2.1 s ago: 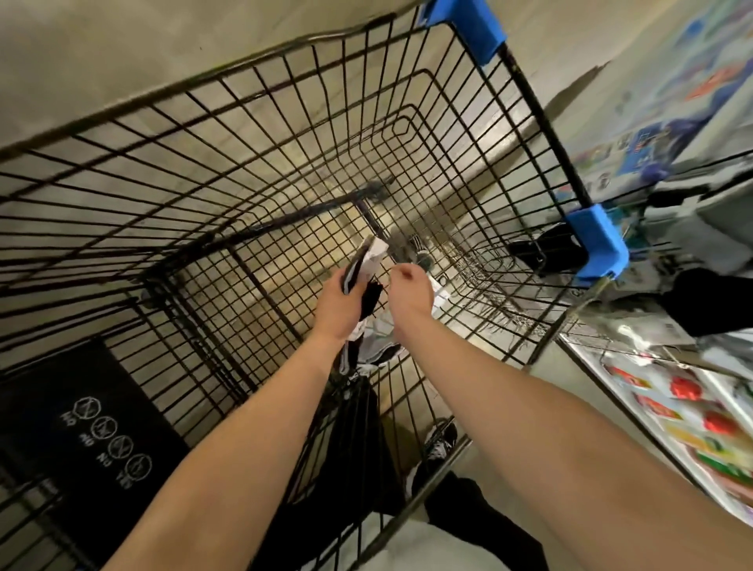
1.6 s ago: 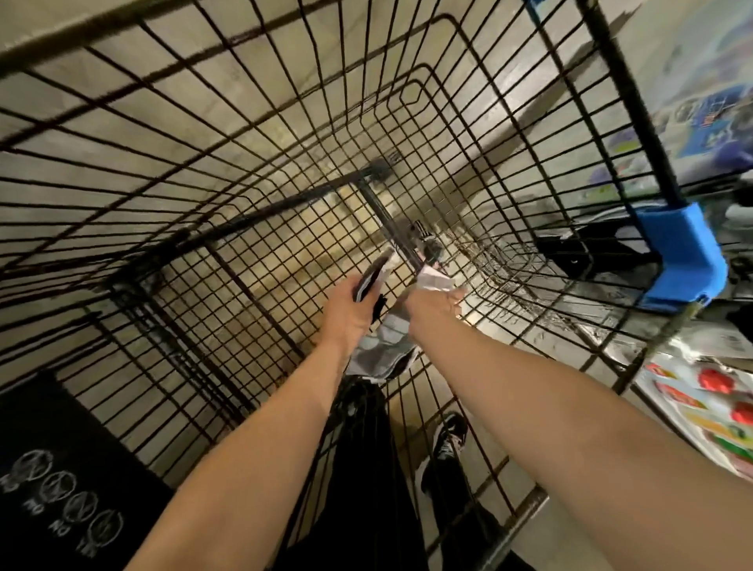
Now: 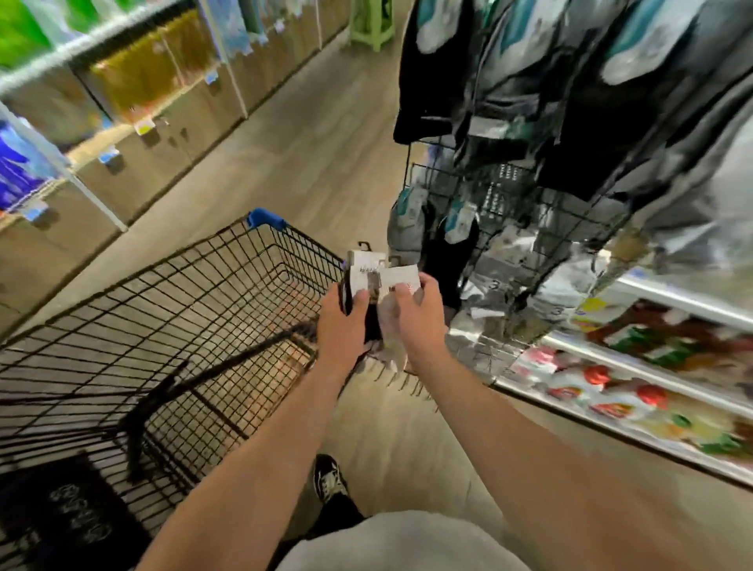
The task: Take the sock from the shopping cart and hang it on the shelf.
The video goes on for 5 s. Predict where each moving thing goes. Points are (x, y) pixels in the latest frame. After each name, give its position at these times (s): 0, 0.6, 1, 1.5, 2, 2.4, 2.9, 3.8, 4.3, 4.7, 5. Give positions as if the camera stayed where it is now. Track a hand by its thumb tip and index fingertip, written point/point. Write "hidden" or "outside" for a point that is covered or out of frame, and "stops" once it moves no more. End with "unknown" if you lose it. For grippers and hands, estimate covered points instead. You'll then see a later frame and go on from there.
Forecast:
black sock pack with white label: (366, 294) (491, 356) (491, 358) (490, 347) (489, 353) (490, 364) (506, 361) (498, 346) (495, 354) stops
light gray sock pack with white label: (397, 311) (522, 377) (519, 376) (511, 361) (508, 351) (514, 342) hidden hidden hidden hidden hidden
left hand: (363, 291)/(359, 287) (488, 349)/(473, 331) (485, 349)/(475, 332) (484, 337)/(476, 321) (484, 342)/(479, 327) (485, 352)/(482, 335) (505, 346)/(501, 330) (498, 334)/(498, 323) (478, 336)/(483, 324) (460, 326)/(459, 316) (461, 325)/(459, 316)
right hand: (400, 282)/(411, 274) (528, 361)/(532, 352) (530, 357)/(540, 348) (518, 340)/(525, 328) (516, 335)/(519, 324) (522, 350)/(522, 343) (523, 350)/(519, 340) (509, 340)/(516, 324) (511, 346)/(517, 339) (469, 329)/(469, 323) (474, 331)/(478, 320)

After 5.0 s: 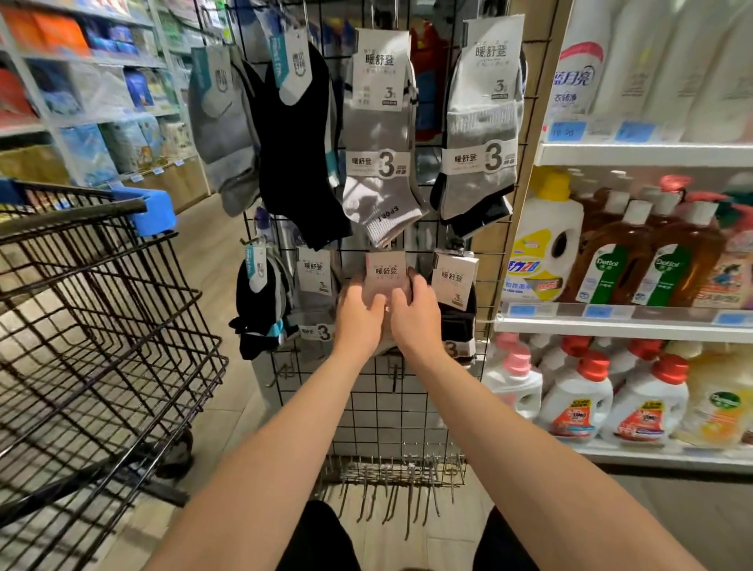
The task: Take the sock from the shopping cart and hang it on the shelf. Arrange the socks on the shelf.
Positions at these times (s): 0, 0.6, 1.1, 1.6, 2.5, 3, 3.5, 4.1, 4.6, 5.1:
left hand: (378, 293)/(373, 287) (381, 146)/(356, 126) (376, 133)/(361, 115) (482, 68)/(446, 69) (329, 56)/(329, 76) unknown
right hand: (400, 289)/(401, 277) (394, 145)/(413, 136) (401, 128)/(402, 133) (502, 88)/(535, 91) (389, 32)/(374, 45) unknown

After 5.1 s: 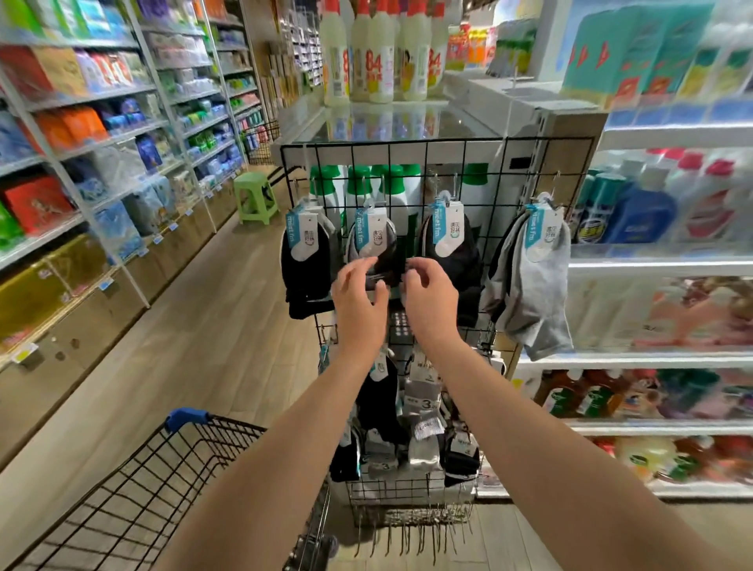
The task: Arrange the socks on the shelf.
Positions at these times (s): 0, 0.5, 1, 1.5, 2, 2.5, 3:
left hand: (378, 281)/(371, 257) (446, 265)/(414, 237) (462, 279)/(446, 242) (525, 278)/(505, 244) (509, 273)/(496, 245) (357, 289)/(367, 293) (302, 252)/(286, 248)
right hand: (414, 271)/(410, 259) (464, 260)/(462, 244) (499, 265)/(488, 256) (540, 271)/(539, 252) (533, 273)/(528, 260) (376, 269)/(368, 259) (319, 247)/(334, 230)

